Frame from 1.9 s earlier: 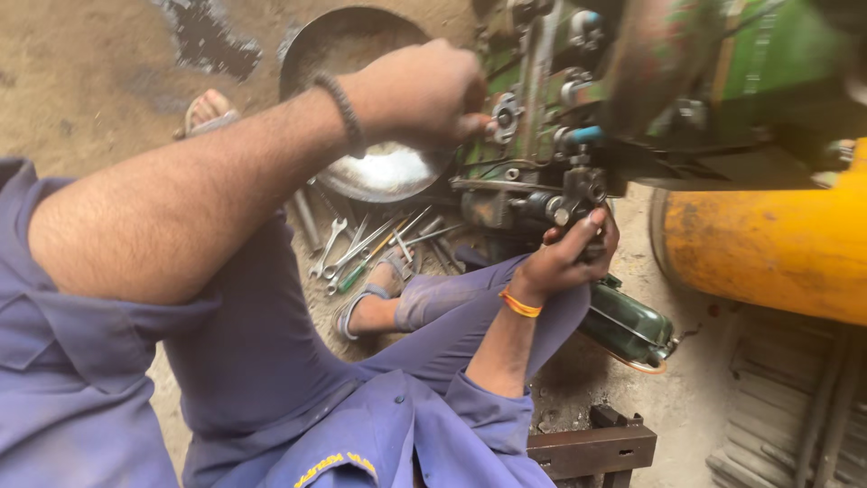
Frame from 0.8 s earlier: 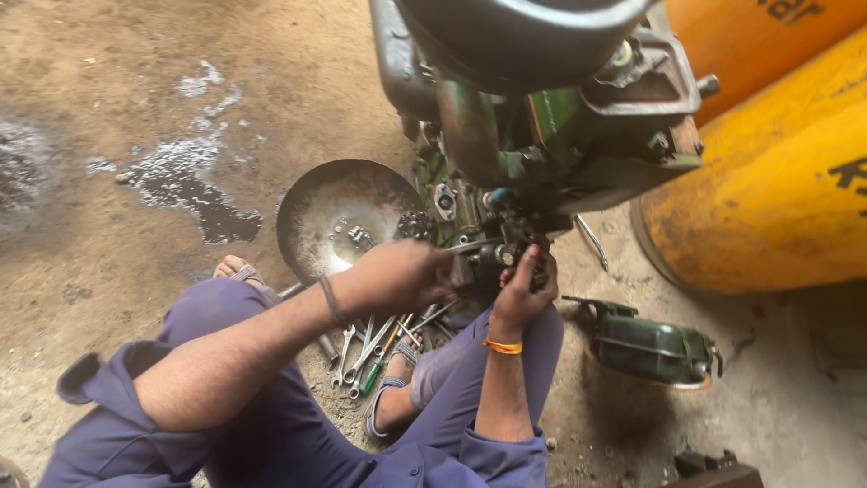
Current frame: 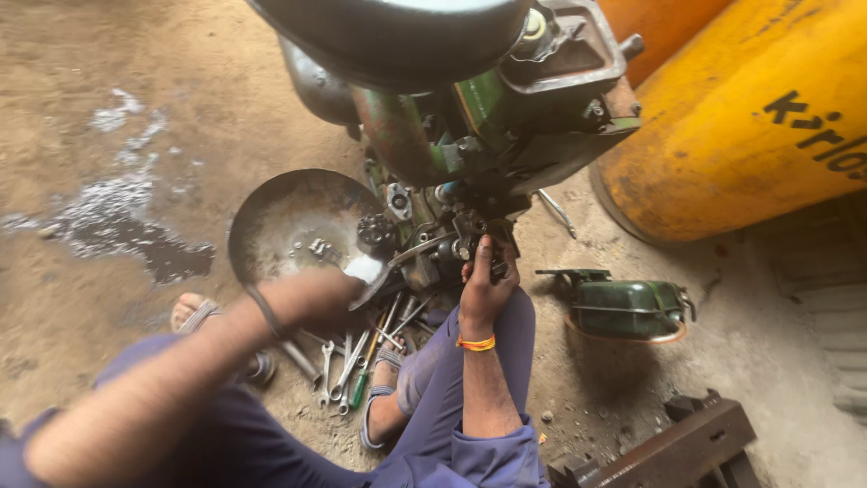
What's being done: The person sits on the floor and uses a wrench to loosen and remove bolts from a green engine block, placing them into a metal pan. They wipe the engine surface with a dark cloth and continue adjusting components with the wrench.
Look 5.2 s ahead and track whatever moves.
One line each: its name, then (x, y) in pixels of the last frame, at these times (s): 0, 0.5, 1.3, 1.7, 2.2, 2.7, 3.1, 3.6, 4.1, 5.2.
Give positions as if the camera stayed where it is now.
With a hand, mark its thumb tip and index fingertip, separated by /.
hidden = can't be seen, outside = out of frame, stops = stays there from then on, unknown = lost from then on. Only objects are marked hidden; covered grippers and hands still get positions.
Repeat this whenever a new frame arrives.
black fuel injection pump with spring: (478, 243) (469, 232) (464, 235) (461, 235) (459, 234) (458, 233) (457, 234) (614, 314) (533, 362) hidden
left hand: (372, 316)/(354, 295) (345, 269)/(322, 254) (332, 261)/(309, 251) (330, 259)/(307, 250) (331, 259)/(307, 246) (330, 256)/(307, 246) (329, 255)/(305, 245) (286, 272)/(272, 250) (312, 265)/(297, 245) (299, 267)/(281, 243)
right hand: (487, 239)/(479, 240) (489, 229)/(479, 231) (483, 230)/(475, 230) (480, 229)/(471, 231) (478, 229)/(470, 231) (476, 228)/(468, 231) (475, 229)/(467, 229) (653, 345)/(637, 322) (555, 356)/(546, 358) (580, 279)/(575, 270)

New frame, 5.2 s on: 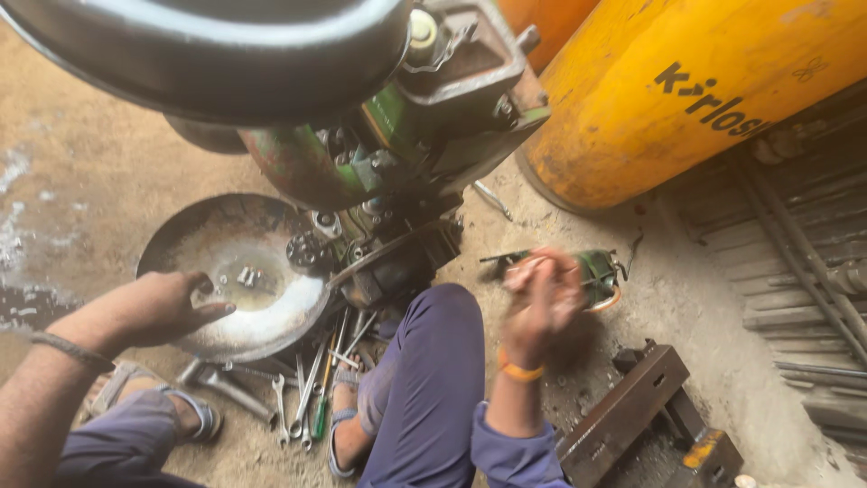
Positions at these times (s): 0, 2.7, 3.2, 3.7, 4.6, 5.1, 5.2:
dark cloth rag: hidden hidden hidden hidden (468, 383) (377, 299) (382, 326)
right hand: (544, 269)/(538, 259) (492, 298)/(483, 285) (525, 449)/(527, 441) (473, 436)/(475, 431) (479, 373)/(478, 363) (366, 284)/(359, 253) (374, 293)/(351, 267)

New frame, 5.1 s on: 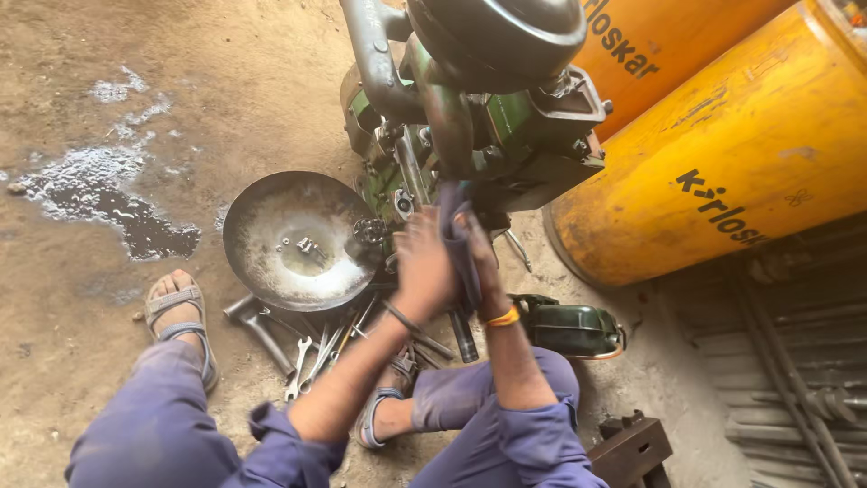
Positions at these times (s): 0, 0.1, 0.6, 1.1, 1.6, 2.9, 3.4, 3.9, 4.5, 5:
dark cloth rag: (458, 247) (462, 263) (450, 318) (466, 307) (369, 259) (443, 288) (472, 295) (425, 317) (442, 321) (419, 278)
left hand: (459, 269)/(444, 232) (485, 276)/(463, 235) (454, 264)/(443, 247) (457, 265)/(453, 268) (451, 266)/(447, 253) (503, 334)/(484, 265) (451, 267)/(458, 260) (438, 286)/(443, 289) (450, 285)/(430, 264) (515, 355)/(517, 289)
right hand: (467, 219)/(460, 203) (466, 233)/(447, 214) (463, 283)/(457, 256) (483, 258)/(471, 255) (437, 278)/(434, 273) (463, 293)/(449, 267) (456, 299)/(499, 237) (451, 284)/(430, 279) (450, 293)/(437, 267) (472, 304)/(450, 281)

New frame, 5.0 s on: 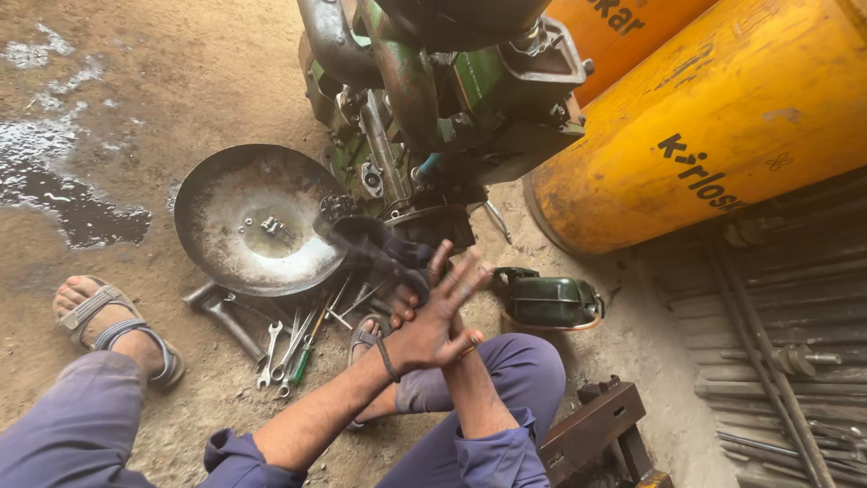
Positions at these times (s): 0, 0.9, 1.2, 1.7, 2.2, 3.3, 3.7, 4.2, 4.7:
dark cloth rag: (387, 258) (351, 245) (421, 295) (433, 304) (418, 273) (412, 257) (481, 273) (436, 262) (481, 270)
left hand: (488, 338)/(489, 268) (340, 222)/(359, 237) (422, 270)/(433, 270) (434, 291)/(441, 296) (437, 299)/(423, 277) (395, 231)/(415, 232) (437, 286)/(428, 275) (407, 227)/(404, 223) (451, 261)/(455, 244)
right hand: (445, 283)/(421, 259) (427, 298)/(374, 291) (418, 267)/(403, 268) (422, 282)/(425, 254) (440, 273)/(402, 289) (461, 284)/(456, 276) (505, 277)/(508, 258) (539, 228)/(556, 221) (611, 269)/(638, 272)

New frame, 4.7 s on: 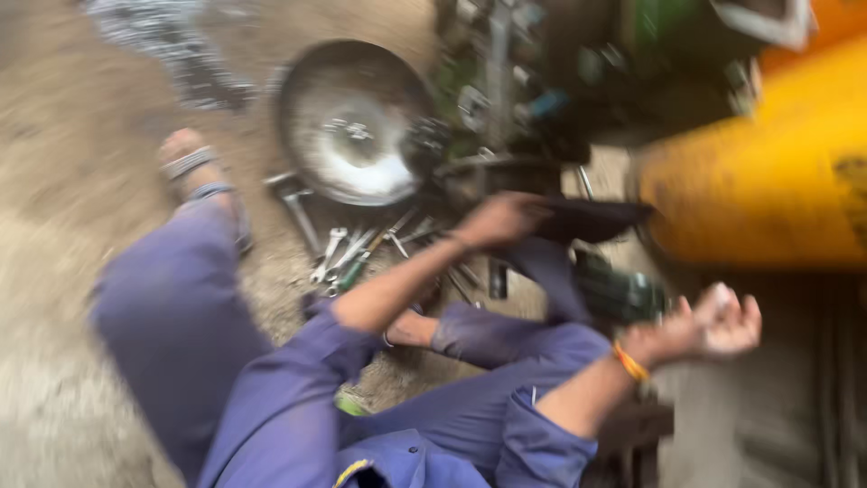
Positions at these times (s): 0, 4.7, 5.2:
dark cloth rag: (562, 244) (487, 251) (487, 251)
left hand: (534, 224)/(543, 208) (438, 221)/(430, 211) (452, 113)/(449, 99)

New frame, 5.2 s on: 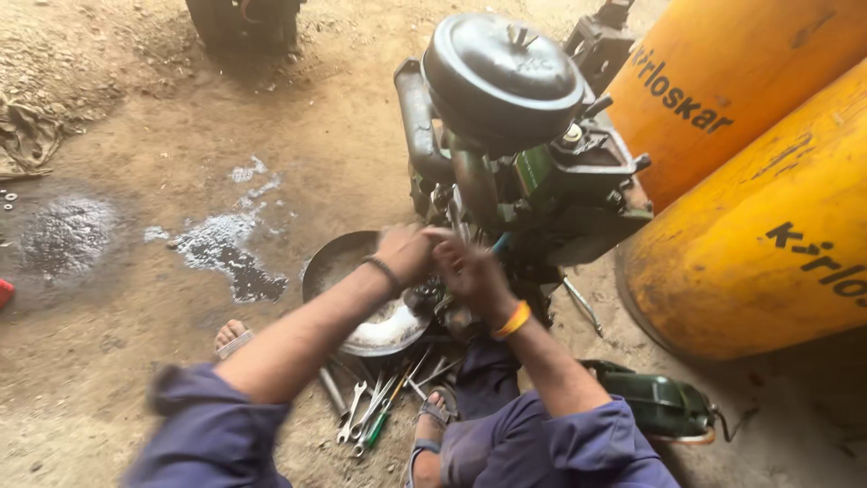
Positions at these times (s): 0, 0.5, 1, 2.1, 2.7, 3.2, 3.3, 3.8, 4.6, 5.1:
left hand: (429, 270)/(425, 261) (401, 333)/(406, 307) (415, 349)/(416, 331) (365, 364)/(355, 343) (375, 343)/(364, 324) (448, 310)/(441, 306) (438, 341)/(415, 348) (455, 338)/(448, 332) (448, 344)/(442, 344) (449, 344)/(442, 344)
right hand: (439, 261)/(431, 232) (405, 315)/(393, 286) (420, 324)/(404, 307) (454, 255)/(457, 232) (433, 222)/(431, 219) (501, 256)/(507, 235) (497, 267)/(504, 243) (431, 247)/(435, 233) (514, 230)/(559, 197) (507, 235)/(554, 203)

